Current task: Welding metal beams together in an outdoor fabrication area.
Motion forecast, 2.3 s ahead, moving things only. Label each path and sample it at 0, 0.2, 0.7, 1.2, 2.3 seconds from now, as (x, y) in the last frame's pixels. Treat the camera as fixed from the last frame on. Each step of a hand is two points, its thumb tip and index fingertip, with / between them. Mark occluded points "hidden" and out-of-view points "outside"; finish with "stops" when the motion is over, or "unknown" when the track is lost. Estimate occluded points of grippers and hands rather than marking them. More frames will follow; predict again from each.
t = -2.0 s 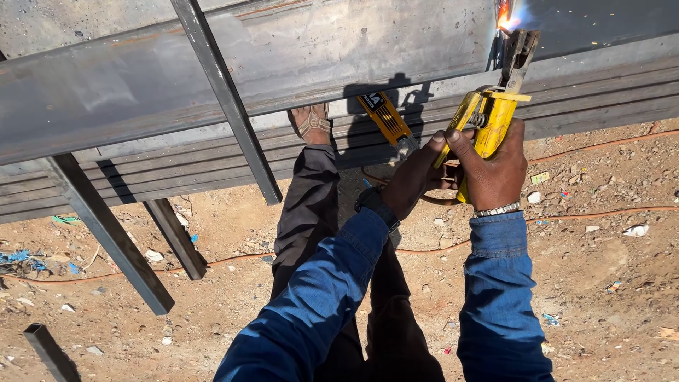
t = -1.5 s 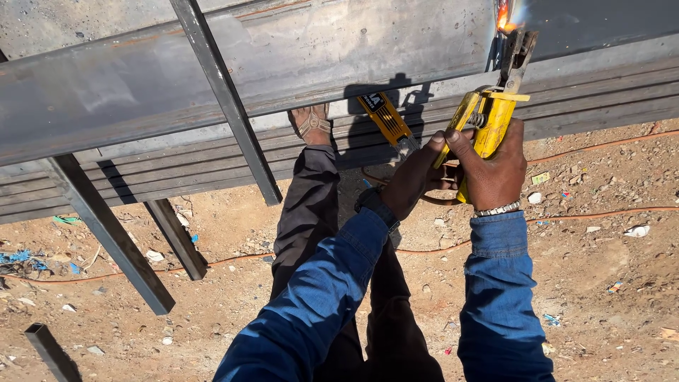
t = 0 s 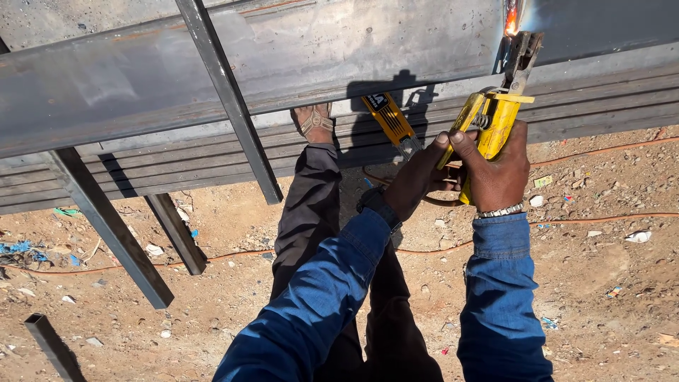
yellow electrode holder with welding rod: (500, 120) (500, 120) (521, 160) (542, 272) (448, 361)
left hand: (440, 137)/(469, 138) (440, 137)/(470, 139) (475, 197)/(480, 167) (423, 219)/(423, 202) (366, 144)/(367, 151)
right hand: (456, 133)/(489, 125) (456, 132)/(489, 124) (475, 179)/(518, 147) (568, 269)/(546, 256) (445, 357)/(444, 359)

